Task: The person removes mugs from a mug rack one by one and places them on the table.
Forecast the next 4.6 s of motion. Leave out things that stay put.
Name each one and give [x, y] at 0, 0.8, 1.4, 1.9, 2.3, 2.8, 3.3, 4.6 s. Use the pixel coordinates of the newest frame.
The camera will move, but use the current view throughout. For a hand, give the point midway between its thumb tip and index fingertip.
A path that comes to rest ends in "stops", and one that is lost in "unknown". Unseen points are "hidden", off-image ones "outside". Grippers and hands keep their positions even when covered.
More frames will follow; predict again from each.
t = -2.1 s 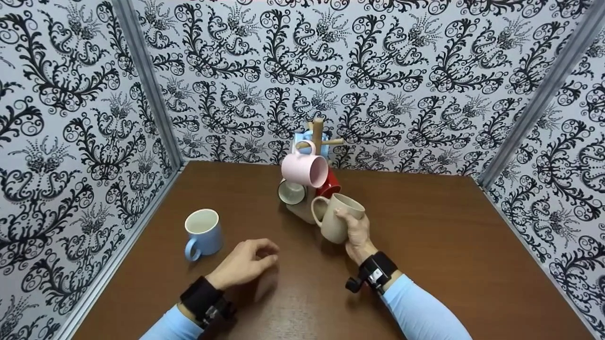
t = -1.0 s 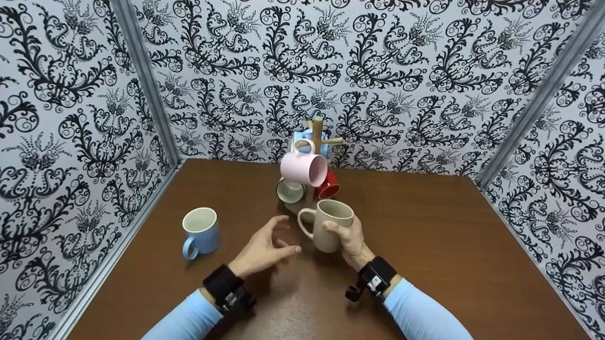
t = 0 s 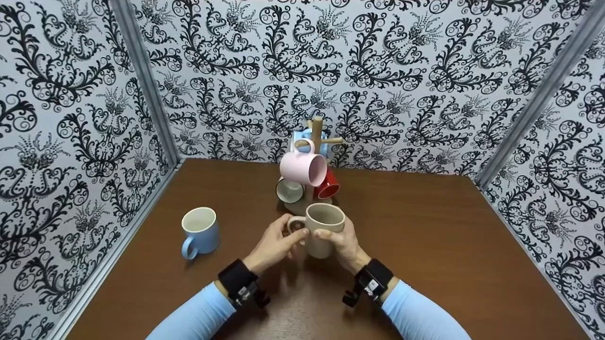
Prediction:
beige mug: [322, 230] [322, 235] [320, 237] [319, 236] [317, 238] [313, 234] [307, 231] [284, 224]
left hand: [308, 232] [296, 235] [292, 238] [292, 239] [289, 241] [285, 238] [282, 237] [268, 236]
right hand: [320, 224] [319, 230] [317, 232] [317, 232] [317, 237] [321, 240] [329, 234] [361, 248]

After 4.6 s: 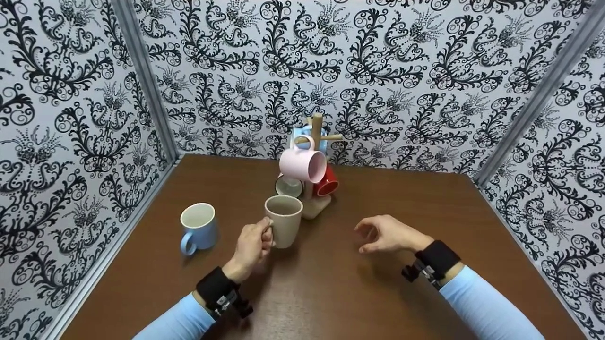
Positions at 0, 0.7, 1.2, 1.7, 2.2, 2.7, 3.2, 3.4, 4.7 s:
beige mug: [283, 220] [258, 220] [247, 218] [239, 219] [235, 221] [234, 220] [234, 221] [233, 221] [236, 228]
left hand: [267, 232] [247, 235] [238, 235] [233, 236] [230, 237] [231, 239] [231, 243] [233, 243] [228, 238]

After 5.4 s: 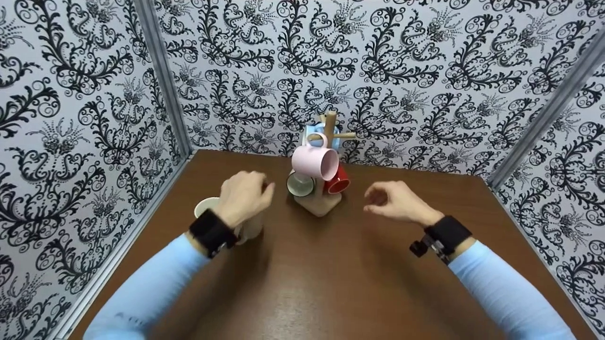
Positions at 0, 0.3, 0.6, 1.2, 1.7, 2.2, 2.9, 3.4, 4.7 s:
left hand: [269, 191] [294, 164] [310, 149] [318, 143] [318, 142] [317, 140] [314, 139] [311, 140] [309, 136]
right hand: [368, 208] [364, 181] [360, 157] [343, 142] [340, 141] [341, 141] [339, 141] [341, 147] [328, 147]

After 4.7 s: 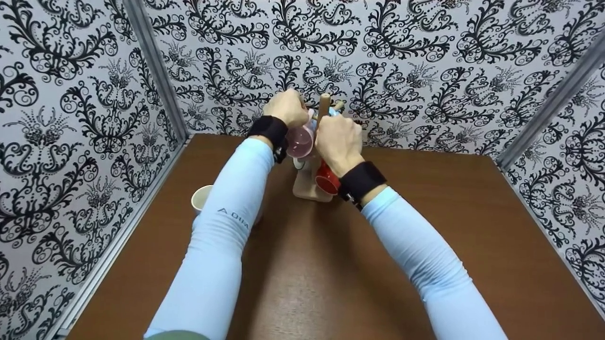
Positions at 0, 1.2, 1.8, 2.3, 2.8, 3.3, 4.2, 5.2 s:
light blue mug: [331, 115] [347, 140] [346, 139] [347, 139] [341, 135] stops
left hand: [308, 118] [338, 127] [340, 127] [339, 126] [321, 123] [318, 119] [315, 172] [317, 248]
right hand: [329, 131] [337, 109] [343, 115] [350, 117] [346, 113] [346, 114] [369, 118] [353, 128]

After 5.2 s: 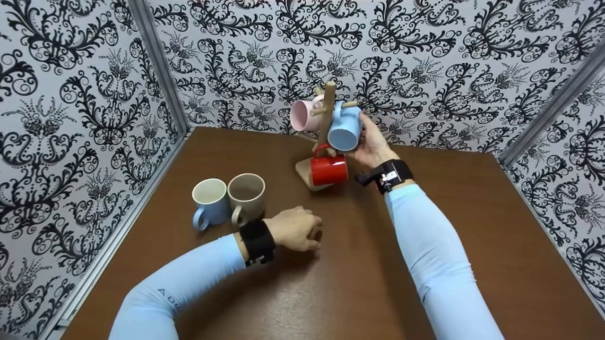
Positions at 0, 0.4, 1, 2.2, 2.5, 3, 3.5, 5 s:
light blue mug: [345, 128] [348, 129] [348, 129] [354, 127] [355, 125] [357, 124] [360, 123] [368, 121]
right hand: [356, 124] [354, 121] [355, 117] [362, 115] [364, 114] [364, 113] [367, 113] [377, 110]

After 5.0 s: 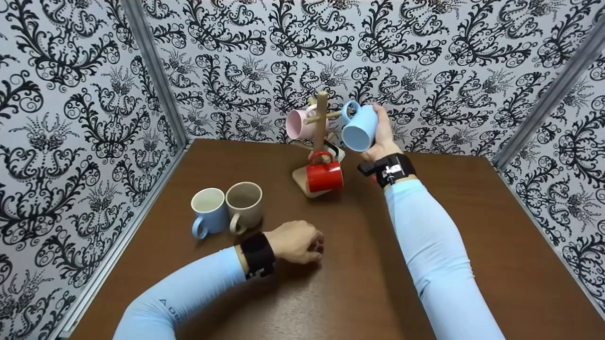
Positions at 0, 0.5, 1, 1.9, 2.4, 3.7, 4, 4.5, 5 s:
light blue mug: [360, 127] [362, 130] [367, 130] [368, 132] [365, 137] [358, 155] [355, 162] [349, 172] [345, 178]
left hand: [321, 255] [324, 255] [325, 253] [328, 243] [329, 238] [332, 234] [331, 223] [332, 205] [329, 193]
right hand: [369, 117] [372, 118] [375, 118] [375, 114] [370, 118] [359, 139] [354, 147] [348, 155] [343, 163]

